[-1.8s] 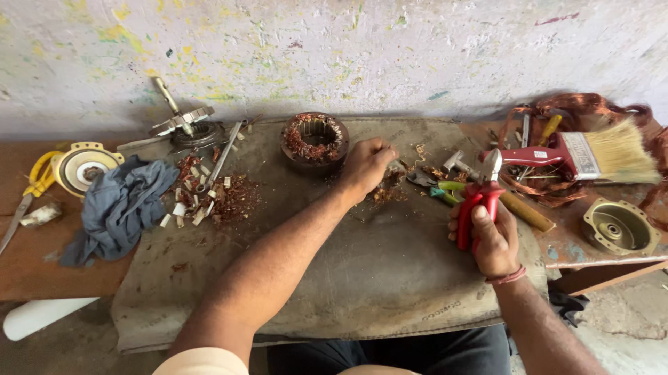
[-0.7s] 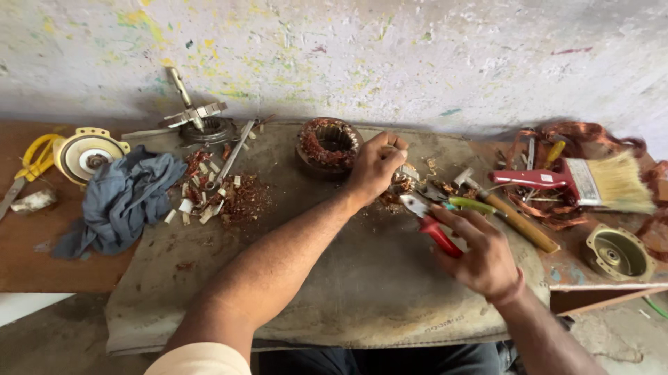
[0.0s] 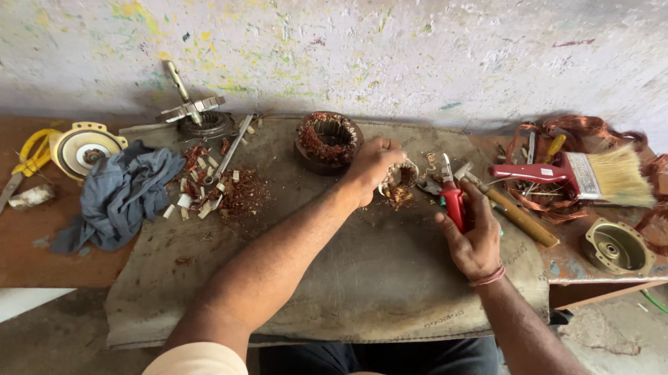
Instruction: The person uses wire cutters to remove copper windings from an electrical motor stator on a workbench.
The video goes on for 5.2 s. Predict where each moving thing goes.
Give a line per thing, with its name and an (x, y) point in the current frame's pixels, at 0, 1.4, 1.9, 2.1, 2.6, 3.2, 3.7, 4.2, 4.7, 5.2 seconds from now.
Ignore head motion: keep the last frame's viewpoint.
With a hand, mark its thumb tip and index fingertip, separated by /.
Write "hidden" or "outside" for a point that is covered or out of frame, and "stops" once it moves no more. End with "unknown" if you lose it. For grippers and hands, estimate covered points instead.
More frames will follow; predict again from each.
red-handled wire cutters: (452, 195) (457, 193) (455, 190) (459, 178) (456, 158) (435, 197) (443, 169) (473, 168) (460, 178) (480, 180)
left hand: (405, 158)/(398, 157) (414, 199)/(403, 147) (414, 193)/(404, 145) (410, 187)/(403, 140) (408, 189)/(403, 135) (407, 190)/(409, 136) (406, 193)/(408, 131) (407, 191)/(411, 143) (418, 191)/(416, 152) (422, 206)/(419, 146)
right hand: (438, 213)/(466, 180) (442, 214)/(473, 181) (447, 209)/(467, 181) (457, 200)/(463, 171) (446, 179)/(458, 166) (436, 219)/(454, 204) (442, 190)/(450, 191) (483, 195)/(470, 180) (452, 201)/(446, 200) (468, 203)/(457, 206)

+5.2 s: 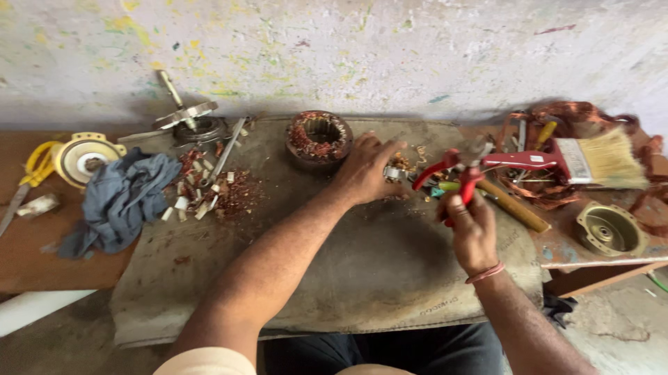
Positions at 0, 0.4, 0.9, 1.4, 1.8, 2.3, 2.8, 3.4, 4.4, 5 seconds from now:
red-handled wire cutters: (464, 171) (455, 167) (440, 170) (465, 152) (440, 176) (438, 181) (434, 182) stops
left hand: (411, 199)/(404, 140) (414, 196)/(410, 144) (413, 187)/(406, 143) (414, 191)/(407, 141) (412, 187)/(406, 146) (412, 187)/(406, 150) (412, 190)/(408, 153) (412, 187)/(408, 156) (406, 173)/(407, 159) (397, 155)/(402, 155)
right hand: (454, 194)/(444, 198) (453, 203)/(451, 196) (426, 199)/(429, 187) (473, 171)/(483, 175) (464, 191)/(446, 171) (474, 199)/(452, 181) (466, 199)/(458, 191) (443, 205)/(441, 188) (446, 205)/(457, 198) (440, 202)/(449, 187)

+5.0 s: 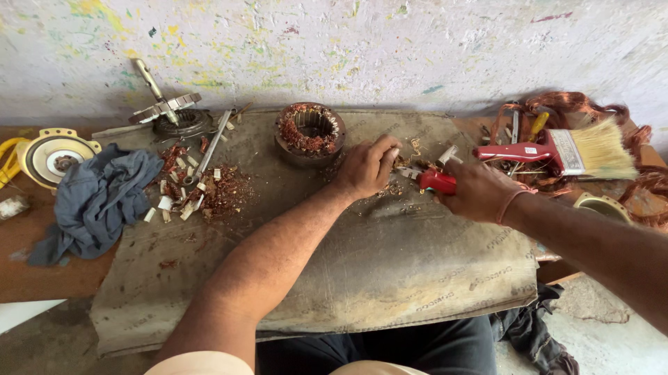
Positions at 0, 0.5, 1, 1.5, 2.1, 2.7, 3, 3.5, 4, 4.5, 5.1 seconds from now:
left hand: (394, 149)/(399, 149) (389, 141)/(392, 140) (394, 146)/(398, 138) (394, 146)/(398, 138) (396, 148)/(402, 142) (398, 145)/(397, 140) (395, 144)/(399, 132) (396, 149)/(399, 134) (396, 149)/(400, 137) (397, 148)/(400, 136) (395, 140)/(397, 132)
right hand: (438, 197)/(447, 181) (428, 210)/(440, 196) (440, 196)/(449, 190) (437, 191)/(441, 183) (431, 193)/(441, 176) (443, 194)/(447, 177) (429, 207)/(441, 197) (458, 192)/(450, 184) (448, 193)/(438, 184) (434, 194)/(443, 168) (420, 206)/(438, 195)

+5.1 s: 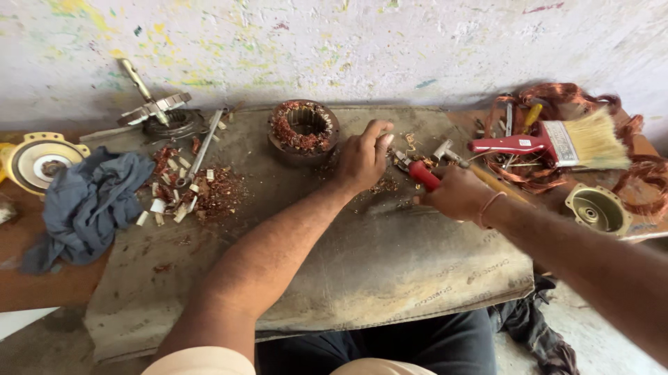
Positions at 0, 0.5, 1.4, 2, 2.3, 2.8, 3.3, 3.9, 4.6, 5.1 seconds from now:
red-handled wire cutters: (421, 173) (450, 153) (422, 144) (426, 159) (427, 164) (441, 165) (423, 171) (417, 172) (429, 172) (423, 172)
small steel stator with copper windings: (382, 156) (387, 159) (385, 159) (383, 158) (383, 155) (387, 161) (385, 162) (385, 161) (388, 166) (393, 165)
left hand: (390, 134)/(391, 125) (386, 139)/(391, 124) (386, 142)/(391, 123) (383, 139)/(387, 124) (384, 137)/(388, 120) (389, 143)/(394, 120) (388, 143)/(393, 122) (389, 141)/(396, 126) (398, 147)/(401, 135) (393, 152)/(400, 132)
right hand: (416, 200)/(435, 188) (455, 170)/(457, 154) (445, 148)/(448, 130) (428, 173)/(437, 173) (426, 166)/(434, 184) (447, 183)/(465, 173) (437, 187)/(446, 187) (426, 193)/(434, 189) (451, 189)/(444, 170) (442, 194)/(448, 183)

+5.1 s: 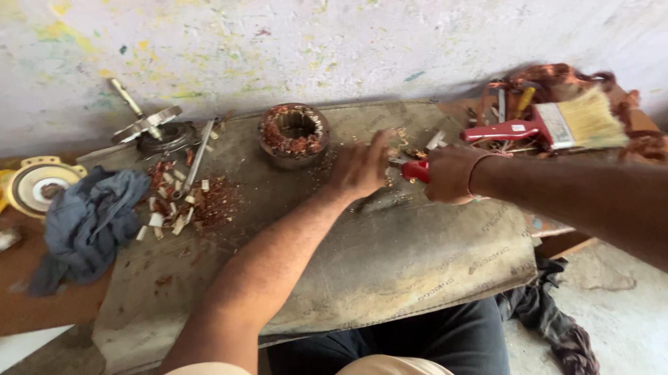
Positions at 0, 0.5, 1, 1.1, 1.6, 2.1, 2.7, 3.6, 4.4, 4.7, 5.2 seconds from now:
right hand: (435, 190)/(441, 179) (439, 180)/(433, 156) (447, 187)/(434, 177) (449, 190)/(435, 178) (441, 185)/(432, 183) (421, 184)/(434, 153) (443, 183)/(444, 161) (422, 187)/(440, 167) (430, 181)/(437, 154) (423, 193)/(415, 176) (416, 186)/(429, 165)

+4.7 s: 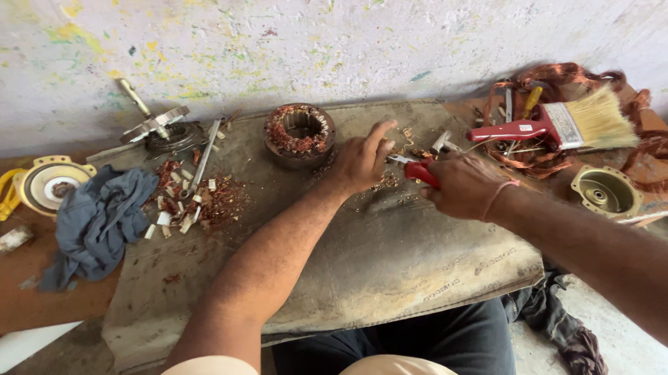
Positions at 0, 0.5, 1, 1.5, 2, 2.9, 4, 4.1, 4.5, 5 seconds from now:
red-handled wire cutters: (420, 170) (418, 168) (420, 165) (418, 172) (416, 170) (419, 146) (418, 152) (419, 151) (421, 138) (431, 149)
small steel stator with copper windings: (381, 159) (384, 161) (377, 157) (382, 158) (376, 152) (376, 155) (375, 147) stops
left hand: (389, 143)/(393, 123) (389, 145)/(397, 125) (386, 136)/(389, 124) (390, 142)/(395, 123) (381, 128)/(384, 116) (380, 135)/(383, 119) (372, 122)/(375, 121) (371, 123)/(374, 122) (366, 128)/(366, 128) (369, 127)/(371, 122)
right hand: (428, 192)/(420, 175) (420, 185)/(434, 164) (437, 179)/(439, 160) (429, 192)/(424, 181) (404, 177)/(410, 186) (439, 161)/(430, 137) (425, 163)/(424, 158) (431, 162)/(428, 162) (424, 151)/(419, 148) (434, 166)/(430, 155)

